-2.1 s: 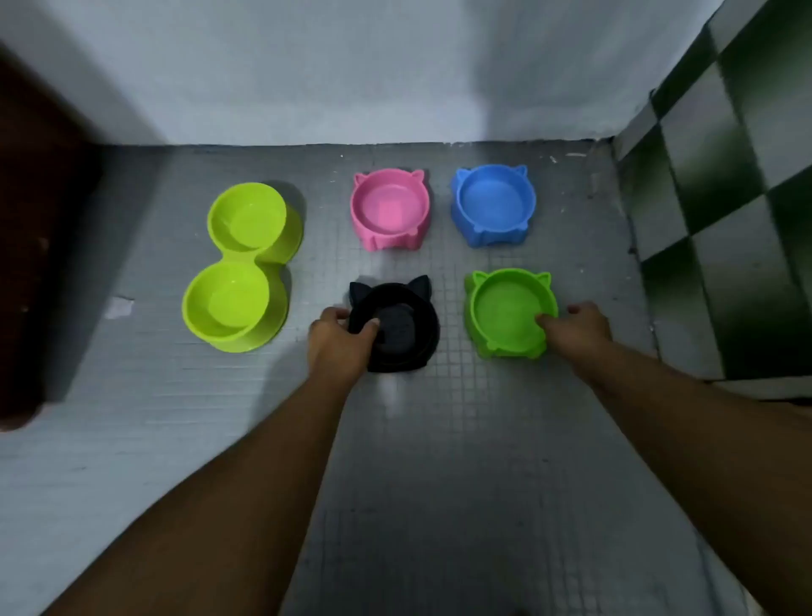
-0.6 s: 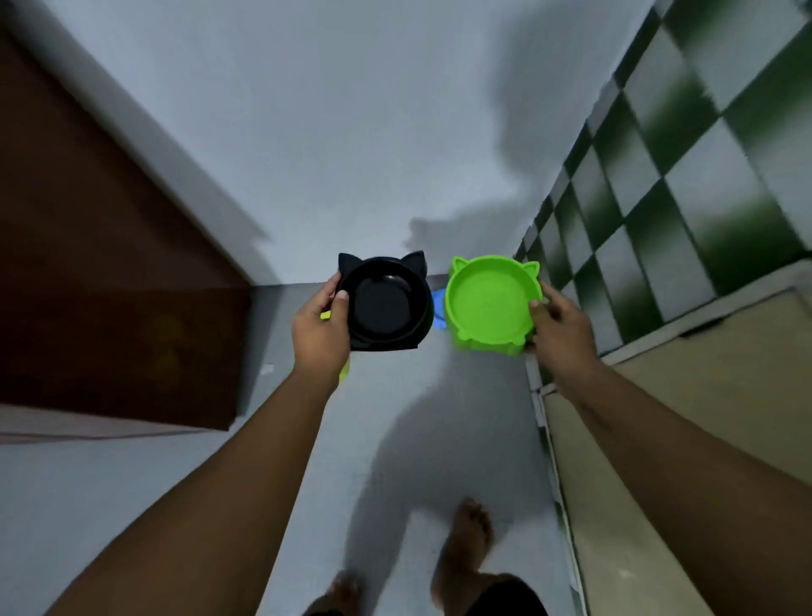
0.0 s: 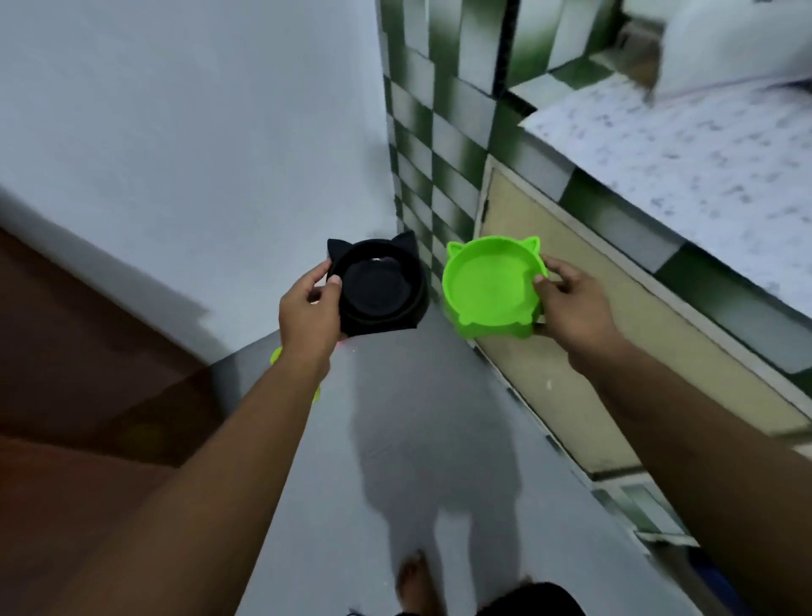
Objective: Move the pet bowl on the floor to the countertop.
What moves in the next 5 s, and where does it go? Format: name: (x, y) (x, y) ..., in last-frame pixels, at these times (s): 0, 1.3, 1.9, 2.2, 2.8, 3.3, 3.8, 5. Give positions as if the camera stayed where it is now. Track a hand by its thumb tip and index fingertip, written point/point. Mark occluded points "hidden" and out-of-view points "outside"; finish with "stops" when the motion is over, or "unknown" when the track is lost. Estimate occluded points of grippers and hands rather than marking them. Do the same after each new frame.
black cat-ear pet bowl: (377, 285) outside outside outside outside outside outside hidden
green cat-ear pet bowl: (494, 286) hidden hidden outside outside outside hidden hidden
left hand: (336, 276)/(336, 259) outside outside outside outside outside outside (515, 553)/(497, 544)

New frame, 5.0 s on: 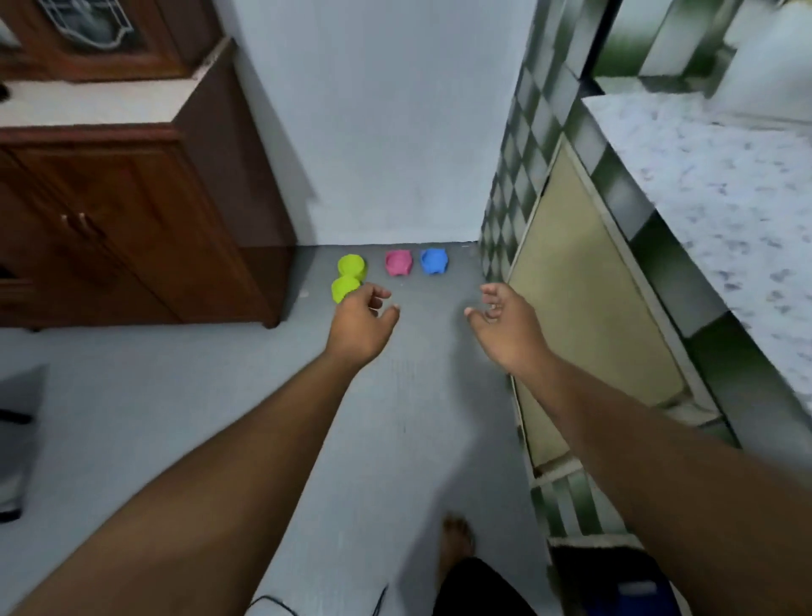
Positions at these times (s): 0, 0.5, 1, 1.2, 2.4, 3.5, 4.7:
pink cat-ear pet bowl: (398, 262) (398, 262) (398, 262) (398, 262) (399, 260) (389, 173) (449, 204)
blue cat-ear pet bowl: (434, 260) (434, 260) (434, 260) (434, 260) (430, 259) (433, 165) (564, 208)
left hand: (396, 307)/(389, 301) (387, 202)/(383, 202) (382, 204)/(379, 204) (383, 225)/(382, 224) (389, 262)/(385, 262) (371, 176)/(367, 168) (416, 208)/(417, 182)
right hand: (468, 309)/(480, 292) (453, 195)/(460, 190) (435, 200)/(438, 199) (437, 220)/(440, 219) (441, 262)/(446, 258) (448, 171)/(453, 163) (588, 243)/(614, 229)

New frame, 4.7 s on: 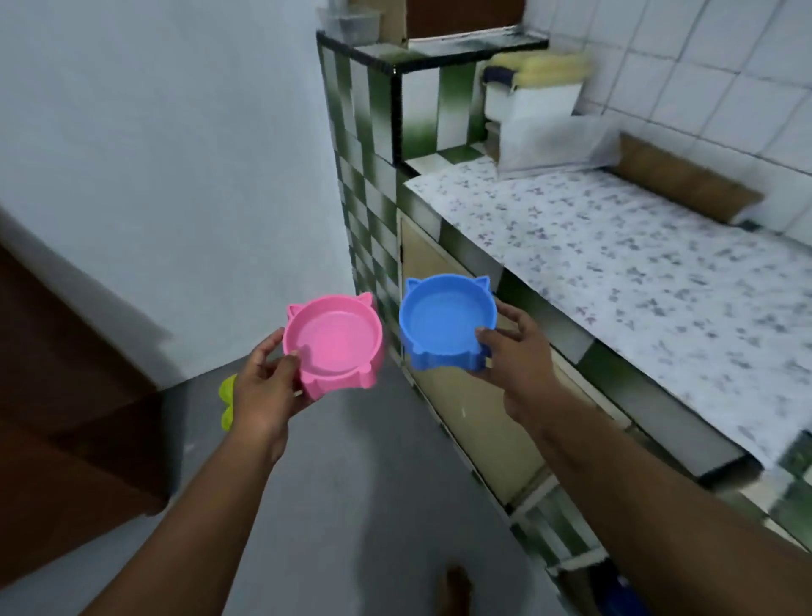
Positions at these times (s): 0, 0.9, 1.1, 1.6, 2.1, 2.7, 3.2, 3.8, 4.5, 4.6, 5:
pink cat-ear pet bowl: (334, 342) outside outside outside outside outside outside outside hidden hidden hidden
blue cat-ear pet bowl: (448, 320) outside outside outside outside outside outside hidden hidden hidden hidden
left hand: (299, 357)/(289, 329) outside outside outside outside outside outside outside (283, 572)/(275, 571) (265, 535)/(258, 537) (200, 437)/(197, 441)
right hand: (476, 332)/(489, 309) outside outside outside outside outside outside outside (399, 520)/(405, 494) (372, 476)/(376, 457) (280, 369)/(285, 358)

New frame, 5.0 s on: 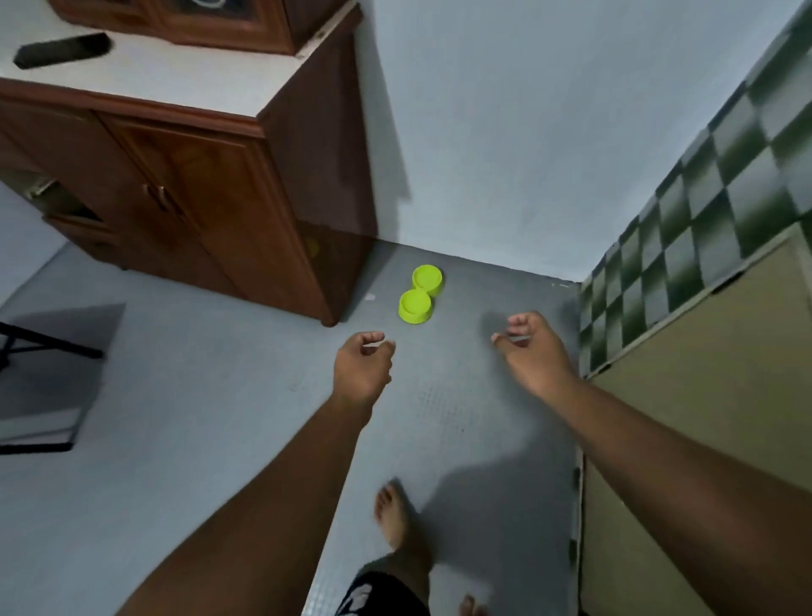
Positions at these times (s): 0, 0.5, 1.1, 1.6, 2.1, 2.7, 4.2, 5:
lime double pet bowl: (421, 293) (421, 293) (421, 292) (420, 291) (429, 256) (470, 149) hidden hidden
left hand: (389, 341)/(384, 340) (406, 290)/(401, 291) (410, 307)/(397, 309) (410, 306)/(402, 304) (404, 266)/(399, 261) (415, 152)/(414, 145) outside unknown
right hand: (497, 334)/(508, 325) (450, 265)/(457, 261) (433, 275)/(442, 269) (423, 274)/(430, 272) (456, 238)/(456, 236) (527, 131)/(529, 133) unknown

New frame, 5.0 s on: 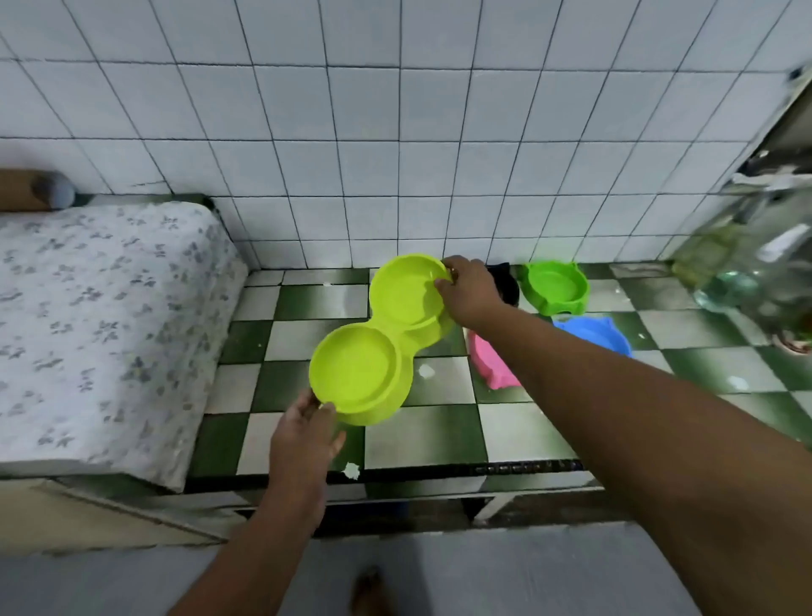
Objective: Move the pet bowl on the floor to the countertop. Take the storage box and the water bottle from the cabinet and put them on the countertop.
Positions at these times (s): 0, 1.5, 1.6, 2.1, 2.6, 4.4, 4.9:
lime double pet bowl: (386, 333) (421, 316) (419, 323) stops
blue storage box with handle: hidden hidden hidden hidden hidden (362, 483) (363, 548)
left hand: (329, 405)/(321, 385) (426, 379)/(408, 373) (412, 373)/(392, 364) (379, 299)/(369, 289) (375, 366)/(371, 358) (320, 488)/(322, 478) (304, 572)/(316, 558)
right hand: (433, 282)/(442, 268) (439, 272)/(437, 248) (436, 263)/(437, 241) (403, 294)/(412, 281) (401, 345)/(409, 336) (399, 485)/(403, 483) (422, 558)/(418, 546)

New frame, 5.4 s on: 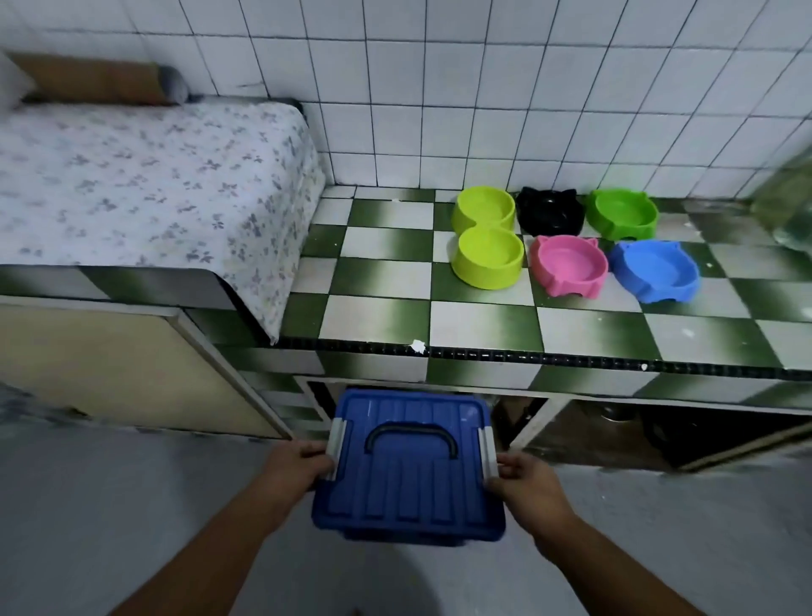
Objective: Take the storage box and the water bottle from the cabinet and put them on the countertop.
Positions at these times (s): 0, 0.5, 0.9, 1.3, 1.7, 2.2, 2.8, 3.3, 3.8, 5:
blue storage box with handle: (411, 464) (417, 375) (401, 315) (378, 282) (378, 260) (383, 249) (383, 234) (375, 243) (375, 243) hidden
left hand: (330, 470)/(339, 460) (328, 377)/(330, 364) (320, 329)/(321, 318) (328, 319)/(326, 317) (368, 291)/(367, 298) (382, 276)/(388, 279) (394, 277)/(389, 281) (425, 343)/(409, 320) (463, 454)/(457, 456) (486, 430)/(478, 416)
right hand: (487, 488)/(487, 466) (507, 397)/(514, 378) (475, 302)/(483, 289) (436, 233)/(432, 223) (417, 194)/(405, 189) (411, 188)/(395, 178) (411, 219)/(409, 204) (475, 320)/(476, 301) (511, 460)/(512, 463) (484, 396)/(486, 385)

